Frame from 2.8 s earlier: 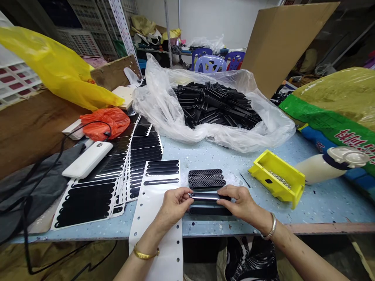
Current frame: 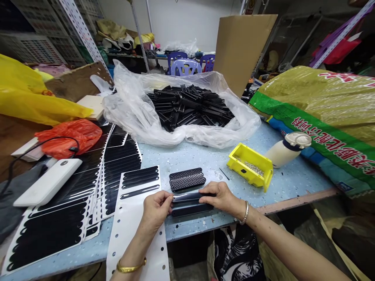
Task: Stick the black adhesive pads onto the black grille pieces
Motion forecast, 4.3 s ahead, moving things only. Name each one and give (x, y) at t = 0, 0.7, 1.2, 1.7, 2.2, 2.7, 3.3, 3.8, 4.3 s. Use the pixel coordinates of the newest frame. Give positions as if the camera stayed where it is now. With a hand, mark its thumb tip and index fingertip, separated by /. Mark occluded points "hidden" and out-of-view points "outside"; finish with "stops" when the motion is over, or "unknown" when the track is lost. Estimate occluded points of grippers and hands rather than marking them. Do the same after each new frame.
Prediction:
white backing sheet with black pads: (136, 220) (136, 220) (136, 220) (136, 220) (136, 220) (136, 220) (136, 220) (136, 233) outside
black adhesive pad: (140, 191) (140, 191) (140, 191) (140, 191) (140, 191) (140, 191) (140, 191) (140, 191) (118, 246)
left hand: (175, 195)/(174, 199) (175, 195)/(174, 200) (179, 197)/(174, 203) (178, 197)/(175, 201) (195, 191)/(185, 196) (180, 194)/(171, 195) (172, 218)/(176, 196) (132, 240)/(127, 221) unknown
right hand: (199, 200)/(197, 192) (203, 196)/(207, 183) (195, 190)/(203, 194) (210, 183)/(207, 189) (201, 187)/(202, 195) (202, 189)/(203, 197) (208, 219)/(207, 200) (203, 242)/(207, 245) outside

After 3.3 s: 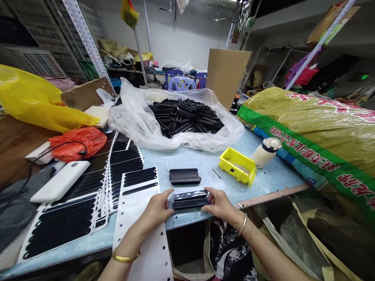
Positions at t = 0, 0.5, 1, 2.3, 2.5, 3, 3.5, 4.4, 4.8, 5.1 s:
white backing sheet with black pads: (139, 217) (143, 222) (137, 249) (144, 238) (146, 228) (146, 213) stops
black adhesive pad: (141, 188) (141, 188) (133, 226) (148, 204) (186, 169) (179, 204) (185, 193) (198, 177) (187, 182) (186, 186)
left hand: (172, 209)/(176, 192) (138, 228)/(134, 213) unknown
right hand: (204, 210)/(202, 195) (199, 227)/(203, 232) (152, 260)/(145, 260) (141, 201)/(143, 204) (179, 173)/(178, 172) (195, 197)/(189, 197) (205, 188)/(201, 183) (204, 180)/(202, 181) (199, 182)/(196, 182) (196, 185)/(193, 184)

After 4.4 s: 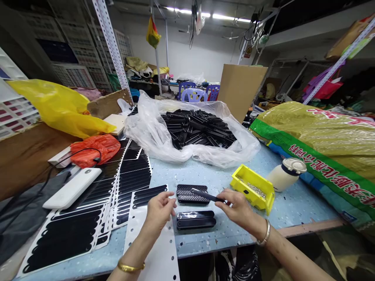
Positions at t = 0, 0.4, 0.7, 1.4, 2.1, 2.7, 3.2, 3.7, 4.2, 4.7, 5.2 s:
black adhesive pad: (209, 196) (195, 199) (194, 203) stops
black grille piece: (193, 200) (194, 201) (194, 206) (191, 208) stops
left hand: (178, 198)/(177, 196) (178, 203)/(182, 200) (178, 208)/(181, 201) (179, 208)/(181, 202) (180, 207)/(182, 202) (180, 205)/(181, 202) (180, 201)/(181, 203) stops
right hand: (216, 202)/(214, 203) (209, 202)/(205, 201) (206, 205)/(202, 204) (202, 205)/(201, 208) (203, 205)/(201, 208) (203, 205)/(203, 210) (203, 205)/(202, 208) (203, 206)/(202, 207) (202, 206)/(199, 201) stops

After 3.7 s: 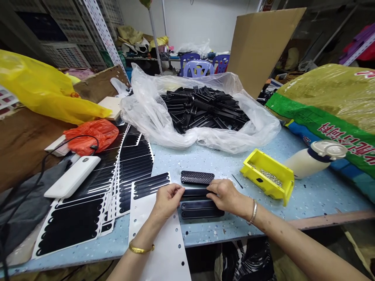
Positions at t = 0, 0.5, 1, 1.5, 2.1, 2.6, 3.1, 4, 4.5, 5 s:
black adhesive pad: (196, 192) (196, 192) (196, 191) (196, 191) (199, 191) (210, 192) stops
black grille piece: (196, 197) (196, 197) (196, 197) (196, 197) (199, 194) (210, 193) stops
thin black pick tool: (237, 181) (237, 181) (237, 181) (237, 181) (235, 177) (233, 177) (228, 185) (218, 193) stops
left hand: (184, 188)/(185, 192) (185, 188)/(185, 193) (185, 188)/(185, 193) (185, 188)/(184, 194) (184, 187)/(184, 189) (206, 193)/(208, 191) (210, 194)/(211, 194) stops
right hand: (208, 195)/(208, 195) (208, 195)/(204, 189) (208, 195)/(204, 189) (208, 193)/(204, 189) (229, 183)/(229, 187) (235, 182)/(235, 185) (233, 188)/(233, 193) (221, 195)/(218, 199) (221, 194)/(220, 203) (221, 195)/(220, 205)

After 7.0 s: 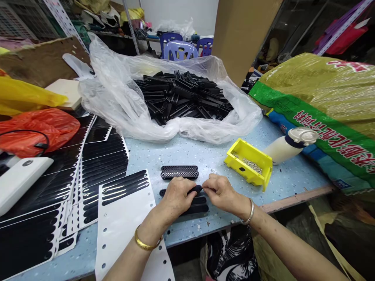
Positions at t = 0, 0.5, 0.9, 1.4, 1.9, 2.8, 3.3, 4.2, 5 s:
black adhesive pad: (196, 189) (195, 189) (196, 189) (195, 189) (194, 189) (191, 190) (182, 191) stops
black grille piece: (196, 191) (195, 191) (196, 191) (195, 192) (194, 191) (191, 193) (182, 195) stops
left hand: (195, 191)/(196, 193) (194, 191)/(198, 191) (195, 191)/(200, 190) (196, 191)/(198, 193) (194, 192)/(197, 191) (196, 192)/(198, 192) (166, 189)/(170, 191) stops
right hand: (207, 187)/(203, 194) (205, 187)/(205, 191) (203, 189)/(205, 192) (202, 189)/(204, 193) (203, 188)/(205, 192) (196, 190)/(196, 193) (197, 188)/(198, 192) stops

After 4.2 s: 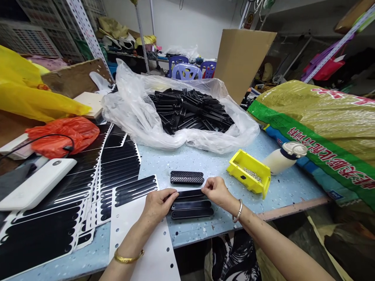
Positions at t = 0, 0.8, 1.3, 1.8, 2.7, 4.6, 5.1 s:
white backing sheet with black pads: (139, 225) (139, 225) (139, 225) (139, 225) (139, 225) (139, 225) (154, 249)
black adhesive pad: (190, 194) (190, 194) (190, 193) (190, 194) (188, 194) (192, 201) (192, 201)
left hand: (176, 192)/(180, 193) (176, 193)/(179, 194) (176, 193)/(179, 194) (177, 193)/(179, 194) (176, 193)/(179, 194) (98, 258)/(94, 265) (101, 247)/(113, 234)
right hand: (204, 189)/(205, 193) (204, 190)/(205, 194) (204, 189)/(205, 193) (203, 189)/(206, 194) (194, 192)/(202, 192) (202, 252)/(207, 254) unknown

